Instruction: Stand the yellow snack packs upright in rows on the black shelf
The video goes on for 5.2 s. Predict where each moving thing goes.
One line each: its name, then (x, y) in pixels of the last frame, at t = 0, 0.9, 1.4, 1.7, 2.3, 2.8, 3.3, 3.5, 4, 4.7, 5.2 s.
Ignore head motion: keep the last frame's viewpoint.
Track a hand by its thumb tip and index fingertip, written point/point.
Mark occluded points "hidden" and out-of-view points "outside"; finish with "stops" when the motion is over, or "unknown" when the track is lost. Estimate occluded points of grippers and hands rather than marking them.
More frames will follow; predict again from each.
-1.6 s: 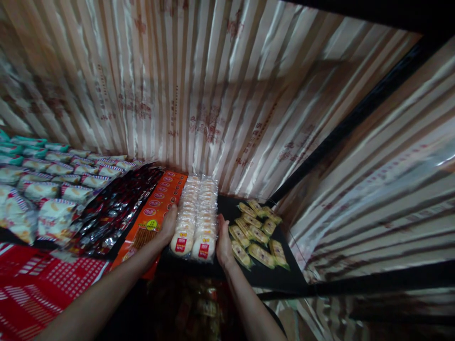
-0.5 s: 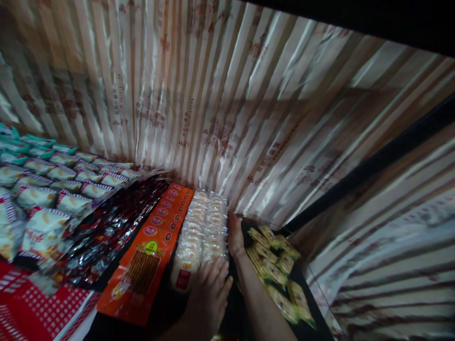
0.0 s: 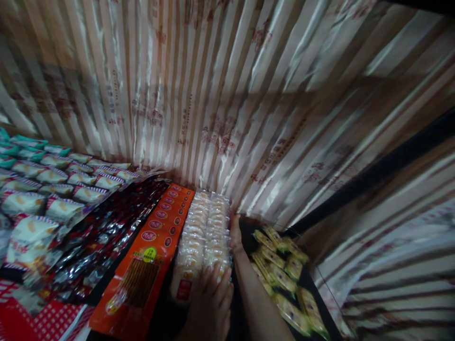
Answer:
yellow snack pack: (264, 314) (264, 314) (264, 314) (264, 314) (264, 314) (264, 314) (264, 314) (264, 314) (264, 314) (264, 314) (266, 324)
left hand: (234, 314)/(234, 285) (227, 308)/(231, 287) (224, 308)/(230, 285) (224, 309)/(231, 284) (222, 319)/(234, 302) outside outside/(212, 333) outside/(213, 325) outside outside (245, 335)/(250, 301)
right hand: (238, 214)/(228, 208) (242, 224)/(231, 215) (240, 225)/(230, 215) (238, 224)/(227, 214) (258, 278)/(242, 259) (265, 340)/(257, 312) outside (236, 332)/(229, 301) (235, 333)/(226, 308) outside (271, 340)/(261, 320)

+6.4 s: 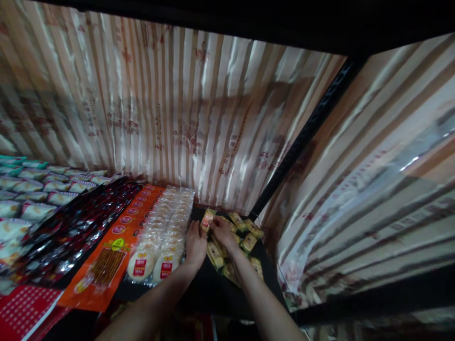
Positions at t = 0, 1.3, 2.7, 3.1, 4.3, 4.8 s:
yellow snack pack: (207, 221) (197, 204) stops
yellow snack pack: (215, 255) (215, 255) (210, 260) (212, 244) (201, 210) (197, 206)
left hand: (202, 230)/(200, 223) (201, 215)/(204, 213) unknown
right hand: (211, 222)/(208, 220) (203, 208)/(202, 203) (222, 256)/(220, 248) (212, 243)/(212, 236) (204, 212)/(203, 211) (199, 211)/(199, 209)

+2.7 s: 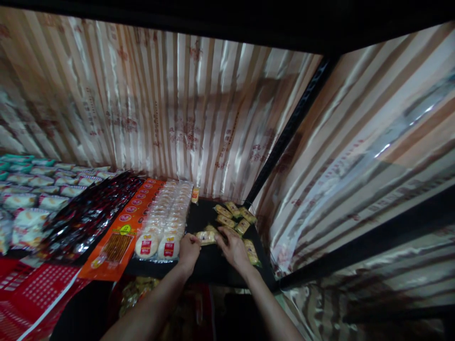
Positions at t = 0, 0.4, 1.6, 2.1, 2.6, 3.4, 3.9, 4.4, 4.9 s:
yellow snack pack: (206, 238) (208, 225) (199, 199) (195, 196) stops
yellow snack pack: (223, 211) (223, 211) (223, 211) (223, 211) (219, 210) (208, 203) (197, 203) stops
right hand: (217, 236)/(217, 230) (208, 225)/(209, 220) (202, 201)/(201, 201) (198, 200)/(198, 199) (218, 209)/(221, 206) (209, 199)/(207, 200) (200, 201)/(198, 202) (201, 203)/(199, 202) (212, 224)/(211, 221)

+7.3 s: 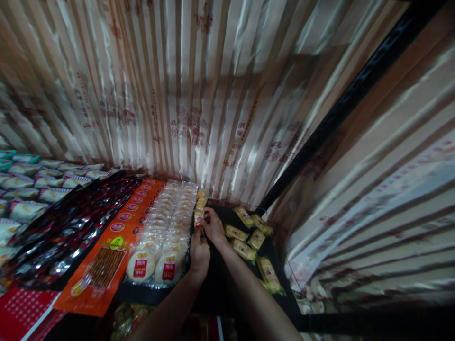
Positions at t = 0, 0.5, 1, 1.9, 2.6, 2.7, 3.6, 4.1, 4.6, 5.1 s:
yellow snack pack: (235, 232) (232, 233) (229, 231) (218, 261) (207, 237) (204, 235) (196, 229) (197, 226) stops
left hand: (204, 238)/(203, 225) (207, 244)/(209, 233) unknown
right hand: (201, 220)/(203, 210) (230, 233)/(229, 227) (229, 226)/(229, 221) (224, 247)/(226, 228) (209, 239)/(210, 238) (206, 234)/(208, 235) (206, 228)/(206, 224) (204, 218)/(201, 212) (207, 213)/(207, 207) (204, 210)/(201, 205)

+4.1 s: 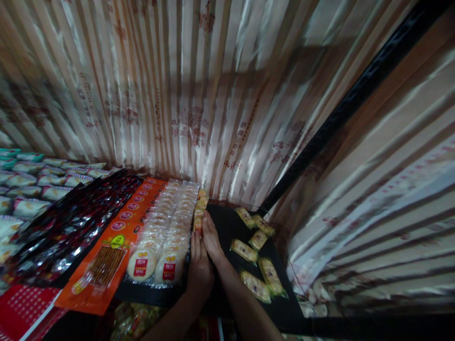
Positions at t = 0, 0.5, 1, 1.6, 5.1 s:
left hand: (203, 257)/(203, 235) (201, 257)/(202, 235) (202, 257)/(202, 235) (212, 274)/(218, 263) outside
right hand: (205, 218)/(202, 211) (208, 213)/(208, 207) (205, 209)/(202, 204) (226, 269)/(222, 258) outside

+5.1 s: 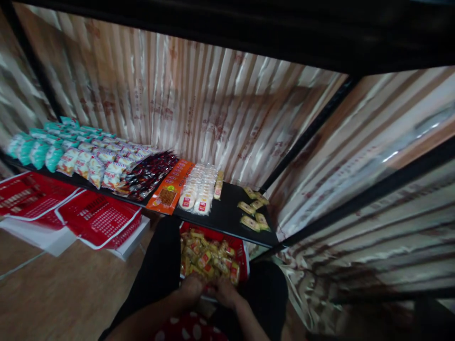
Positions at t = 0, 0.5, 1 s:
left hand: (201, 295)/(204, 291) (211, 259)/(213, 259) (205, 259)/(206, 250)
right hand: (210, 293)/(209, 295) (224, 252)/(221, 257) (213, 256)/(210, 250)

